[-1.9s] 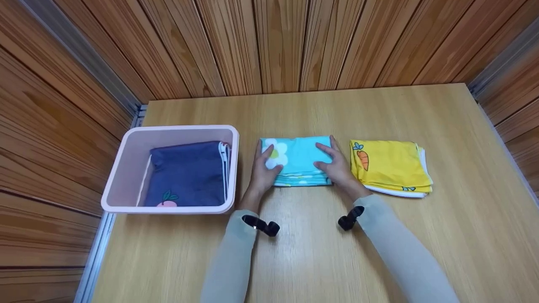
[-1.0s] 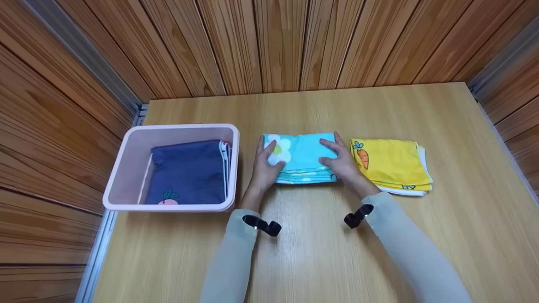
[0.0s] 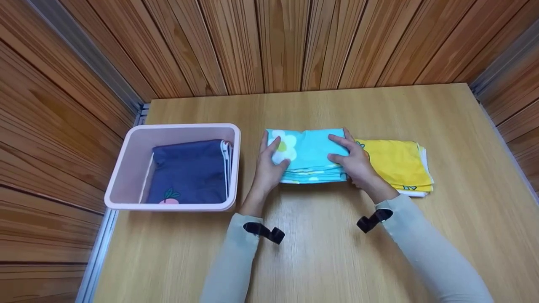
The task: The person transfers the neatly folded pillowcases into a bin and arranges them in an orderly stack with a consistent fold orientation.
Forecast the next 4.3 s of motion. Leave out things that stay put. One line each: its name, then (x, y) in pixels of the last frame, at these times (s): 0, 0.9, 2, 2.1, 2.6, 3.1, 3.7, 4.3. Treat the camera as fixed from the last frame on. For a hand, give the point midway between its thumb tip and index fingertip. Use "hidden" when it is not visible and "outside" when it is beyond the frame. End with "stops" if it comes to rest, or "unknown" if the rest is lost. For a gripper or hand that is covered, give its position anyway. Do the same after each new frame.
turquoise flower-print folded pillowcase: (307, 155) (309, 151) (307, 147) (306, 146) (303, 144) (298, 143) (288, 142) (276, 145)
left hand: (288, 146) (288, 142) (284, 137) (283, 137) (277, 135) (272, 133) (262, 133) (251, 136)

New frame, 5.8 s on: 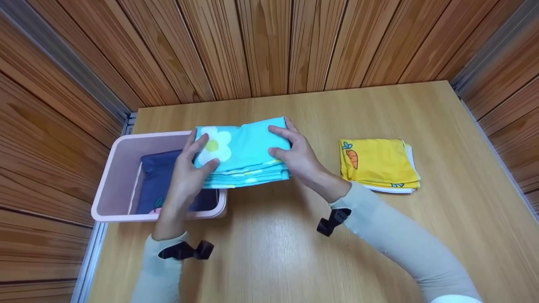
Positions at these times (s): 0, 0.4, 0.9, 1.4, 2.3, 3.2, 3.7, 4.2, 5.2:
turquoise flower-print folded pillowcase: (242, 154) (233, 152) (220, 156) (209, 159) (196, 162) (176, 165) (166, 167) (175, 181) (175, 181)
left hand: (216, 146) (207, 146) (193, 149) (182, 151) (165, 154) (144, 153) (135, 154) (137, 153) (198, 154)

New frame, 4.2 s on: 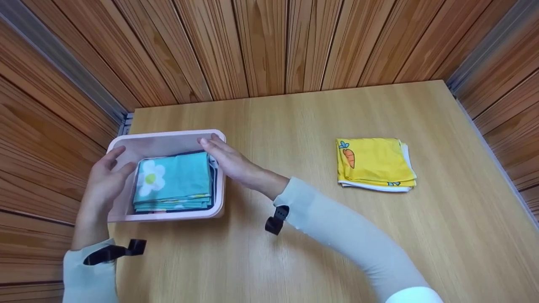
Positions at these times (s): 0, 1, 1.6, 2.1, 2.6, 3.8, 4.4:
left hand: (133, 153) (195, 153) (219, 155) (240, 149) (265, 150) (297, 154) (315, 153)
right hand: (206, 141) (227, 153) (246, 157) (275, 150) (300, 148) (327, 143) (346, 136)

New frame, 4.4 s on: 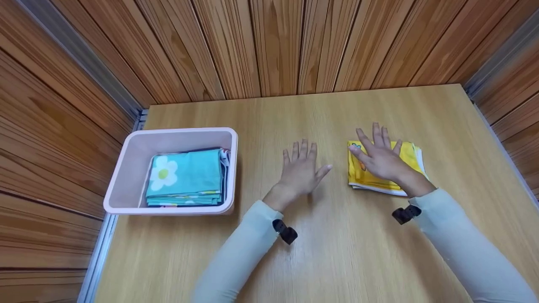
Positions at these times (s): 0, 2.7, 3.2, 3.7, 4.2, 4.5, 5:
left hand: (326, 154) (361, 168) (360, 175) (354, 174) (357, 170) (356, 164) (357, 163)
right hand: (358, 138) (421, 156) (417, 163) (412, 165) (416, 161) stops

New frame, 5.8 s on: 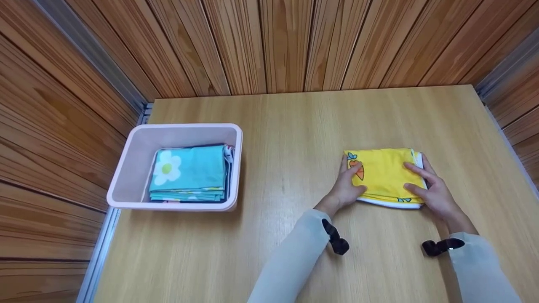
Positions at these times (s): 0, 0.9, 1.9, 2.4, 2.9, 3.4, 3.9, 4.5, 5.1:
yellow carrot-print folded pillowcase: (384, 177) (384, 177) (384, 178) (384, 177) (383, 176) (383, 171) (380, 167) (377, 164) (373, 163)
left hand: (368, 175) (367, 176) (367, 174) (367, 174) (364, 173) (362, 167) (359, 164) (355, 161) (350, 161)
right hand: (410, 173) (411, 173) (411, 171) (411, 171) (411, 168) (410, 164) (408, 160) (405, 157) (401, 155)

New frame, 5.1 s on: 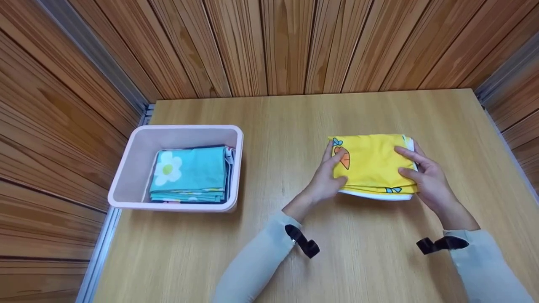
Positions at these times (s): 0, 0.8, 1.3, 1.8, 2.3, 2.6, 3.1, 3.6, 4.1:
yellow carrot-print folded pillowcase: (373, 166) (367, 165) (363, 166) (357, 166) (352, 164) (350, 164) (345, 164) (341, 161) (338, 158)
left hand: (350, 163) (343, 163) (339, 164) (334, 165) (328, 165) (326, 166) (321, 165) (317, 162) (314, 160)
right hand: (401, 158) (394, 157) (388, 158) (384, 158) (378, 156) (377, 155) (372, 155) (370, 151) (368, 148)

